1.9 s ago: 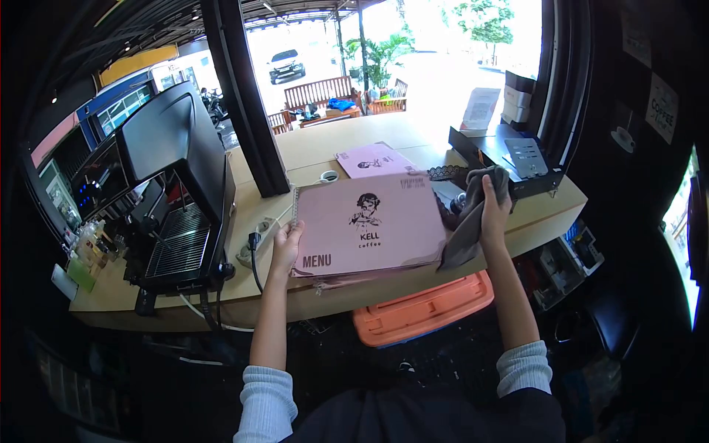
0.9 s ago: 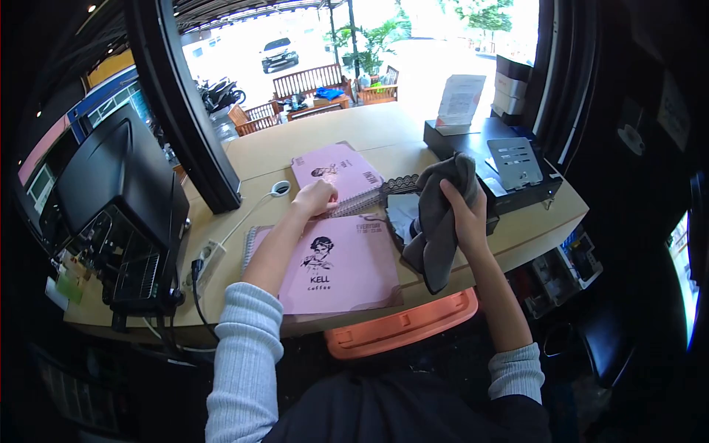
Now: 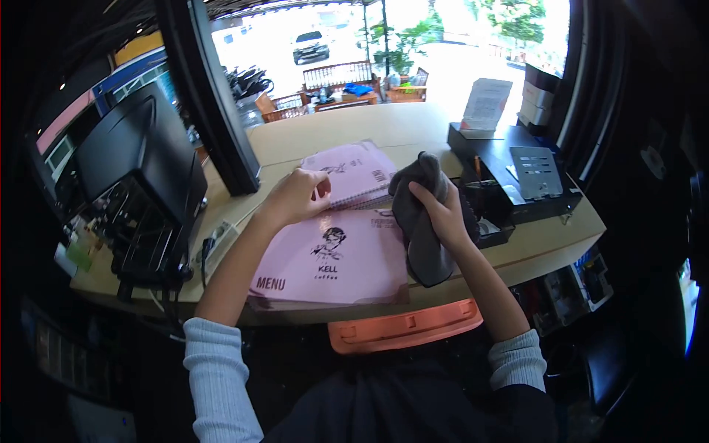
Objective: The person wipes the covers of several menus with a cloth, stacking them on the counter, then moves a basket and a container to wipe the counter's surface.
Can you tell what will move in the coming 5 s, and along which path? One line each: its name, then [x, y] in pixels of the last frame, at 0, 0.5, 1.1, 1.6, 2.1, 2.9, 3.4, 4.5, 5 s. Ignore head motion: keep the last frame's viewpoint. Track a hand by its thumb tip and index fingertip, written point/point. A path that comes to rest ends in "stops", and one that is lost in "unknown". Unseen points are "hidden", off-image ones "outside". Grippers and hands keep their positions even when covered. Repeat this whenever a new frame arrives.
dark grey cloth: [421, 221] [419, 230] [424, 226] [360, 245] [326, 356] [220, 322] [225, 335] [290, 421] [294, 369]
pink spiral-bound menu: [348, 174] [343, 173] [321, 158] [261, 251] [242, 299] [232, 317] [193, 307] [225, 333] [213, 337]
left hand: [325, 198]/[322, 192] [325, 200]/[305, 207] [274, 177]/[282, 176] [175, 240]/[193, 240] [162, 282]/[184, 278] [174, 321]/[195, 304] [141, 323]/[163, 304] [168, 340]/[123, 311] [146, 339]/[166, 322]
right hand: [411, 187]/[411, 180] [413, 207]/[412, 194] [442, 194]/[435, 189] [388, 198]/[347, 196] [307, 297]/[316, 268] [194, 330]/[186, 298] [218, 352]/[212, 325] [274, 374]/[281, 347] [292, 331]/[304, 307]

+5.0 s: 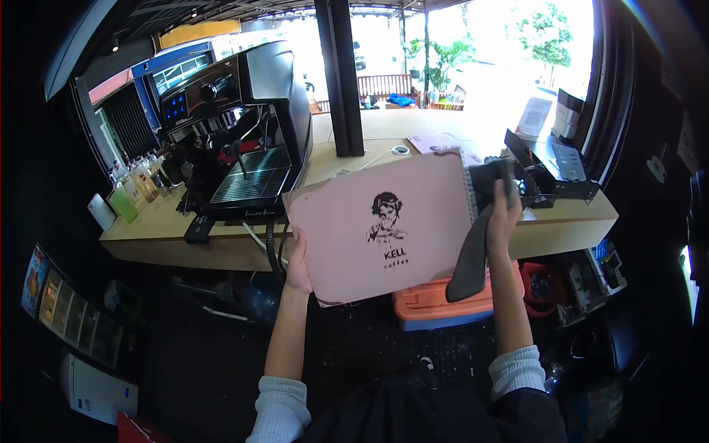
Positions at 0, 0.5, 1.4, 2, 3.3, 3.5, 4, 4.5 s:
dark grey cloth: [479, 227] [426, 211] [393, 212] [470, 276] [429, 186] [447, 183] [469, 187] [471, 184]
pink spiral-bound menu: [385, 227] [378, 232] [376, 195] [401, 211] [444, 193] stops
left hand: [300, 231]/[323, 220] [317, 243]/[345, 226] [341, 222]/[358, 201] [379, 208]/[350, 172] [406, 198]/[397, 188] [405, 189]/[396, 176] [418, 173]/[405, 171] [468, 171]/[465, 164]
right hand: [496, 184]/[497, 175] [403, 181]/[419, 155] [372, 222]/[395, 191] [473, 212]/[474, 197] [413, 188]/[412, 172] [443, 182]/[444, 170] [467, 186]/[465, 174] [467, 185]/[466, 173]

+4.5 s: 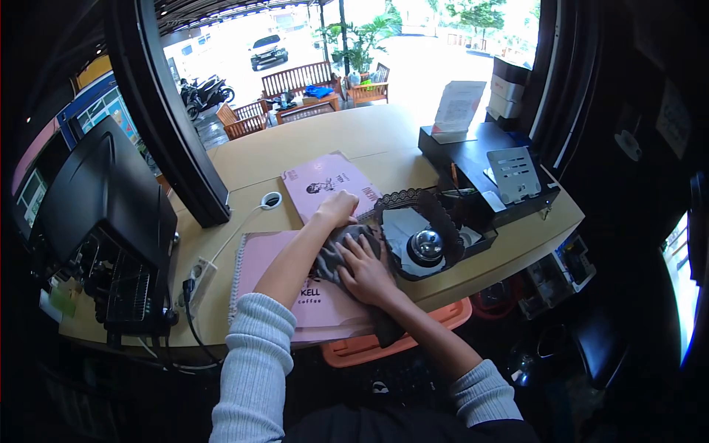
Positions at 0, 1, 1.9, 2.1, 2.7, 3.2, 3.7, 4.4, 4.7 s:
dark grey cloth: [349, 260] [348, 262] [367, 344] [373, 369] [355, 268] [201, 397] [226, 372] [242, 365] [196, 425]
pink spiral-bound menu: [329, 186] [298, 191] [270, 306] [257, 351] [207, 358] [236, 370] [199, 393] [208, 399] [180, 391]
left hand: [355, 223]/[351, 212] [292, 199]/[298, 195] [160, 355]/[179, 328] [163, 363]/[194, 352] [153, 381]/[167, 365] [194, 392]/[210, 376] [158, 408]/[171, 391] [171, 416]/[182, 395] [156, 416]/[167, 398]
right hand: [340, 268]/[340, 244] [339, 268]/[338, 244] [334, 333]/[324, 311] [314, 360]/[315, 333] [368, 245]/[372, 244] [206, 405]/[190, 374] [228, 373]/[219, 354] [234, 345]/[218, 318] [202, 428]/[184, 396]

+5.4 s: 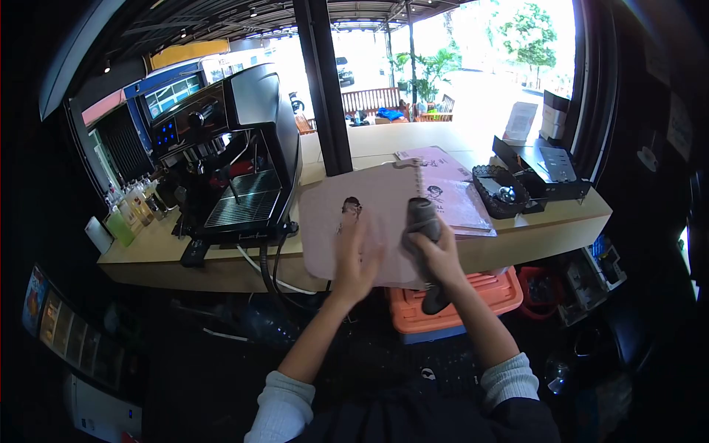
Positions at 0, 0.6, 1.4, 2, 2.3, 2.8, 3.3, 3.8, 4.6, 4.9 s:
dark grey cloth: [423, 241] [458, 217] [355, 233] [370, 310] [435, 294] [500, 217] [529, 170] [509, 177] [499, 177] [497, 175]
pink spiral-bound menu: [363, 224] [355, 229] [358, 223] [378, 215] [389, 221] [427, 224] [436, 193] [448, 195] stops
pink spiral-bound menu: [434, 163] [434, 163] [434, 163] [434, 163] [434, 163] [434, 163] [434, 163] [434, 163] [436, 158] [426, 144]
left hand: [380, 248]/[364, 216] [282, 247]/[301, 236] [296, 249]/[320, 229] [394, 239]/[388, 201] [415, 243]/[413, 213] [367, 216]/[365, 213] [380, 170]/[382, 175] [427, 158]/[417, 159] [452, 183]/[451, 175] [431, 153]/[434, 152]
right hand: [413, 237]/[413, 224] [451, 228]/[446, 213] [337, 260]/[326, 226] [439, 211]/[393, 204] [441, 223]/[432, 212] [489, 213]/[490, 207] [521, 154]/[521, 156] [497, 164]/[503, 160] [490, 176]/[496, 172] [490, 176]/[496, 172]

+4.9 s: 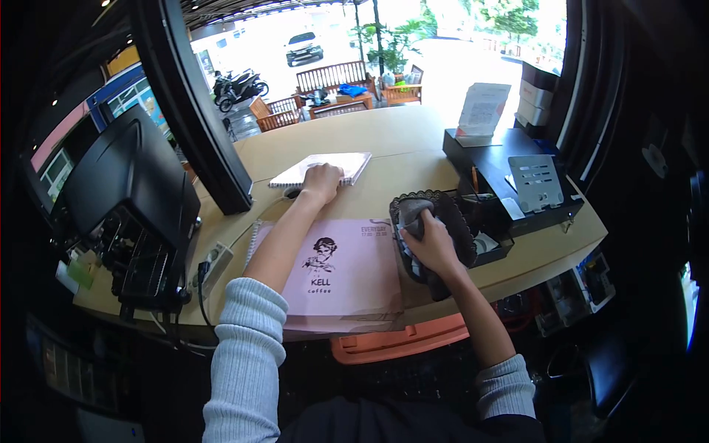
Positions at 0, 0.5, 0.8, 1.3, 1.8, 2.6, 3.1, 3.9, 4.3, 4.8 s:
dark grey cloth: [419, 227] [424, 240] [393, 290] [388, 352] [241, 319] [264, 245] [354, 340] [322, 278] [250, 286] [295, 301]
pink spiral-bound menu: [321, 169] [281, 156] [276, 226] [292, 276] [307, 267] [217, 267] [259, 265] [276, 298] [269, 278] [279, 262]
left hand: [329, 183]/[336, 178] [227, 211]/[237, 190] [204, 303]/[192, 277] [189, 276]/[219, 269] [222, 298]/[241, 284] [172, 324]/[192, 303] [253, 335]/[239, 285] [207, 331]/[242, 311] [207, 322]/[236, 303] [236, 349]/[258, 289]
right hand: [404, 231]/[418, 220] [427, 199]/[420, 195] [435, 185]/[377, 201] [374, 285]/[370, 250] [233, 346]/[218, 312] [237, 262]/[277, 216] [340, 278]/[347, 261] [295, 295]/[305, 255] [251, 312]/[240, 275] [239, 351]/[263, 291]

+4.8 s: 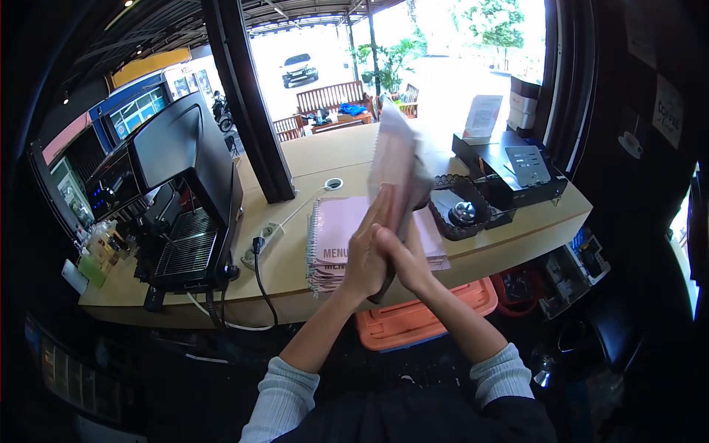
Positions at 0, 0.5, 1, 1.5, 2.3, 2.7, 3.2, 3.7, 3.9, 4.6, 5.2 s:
dark grey cloth: [417, 194] [486, 247] [488, 165] [478, 194] stops
pink spiral-bound menu: [392, 183] [412, 209] [381, 210] [379, 231] [372, 230] [371, 236] [369, 239] [370, 240] [375, 245] [353, 209] [352, 232]
stack of pink menus: [348, 264] [348, 264] [348, 264] [348, 264] [372, 244] [370, 247] [367, 249] [367, 250] [372, 254] [349, 202] [347, 216]
left hand: [381, 226]/[388, 191] [346, 201]/[323, 189] [318, 220]/[324, 220] [322, 230]/[300, 233] [302, 222]/[313, 245] [302, 217]/[320, 250] [311, 218]/[315, 236] [299, 215]/[320, 239] [312, 231]/[322, 249] [294, 229]/[278, 196] [303, 258]/[295, 222]
right hand: [380, 230]/[384, 199] [477, 212]/[473, 205] [474, 171]/[486, 173] [441, 223]/[452, 226] [427, 230]/[433, 232] [426, 232]/[424, 246] [415, 243]/[421, 251] [419, 241]/[424, 242] [419, 241]/[421, 241] [399, 203]/[408, 181] [398, 206]/[404, 189]

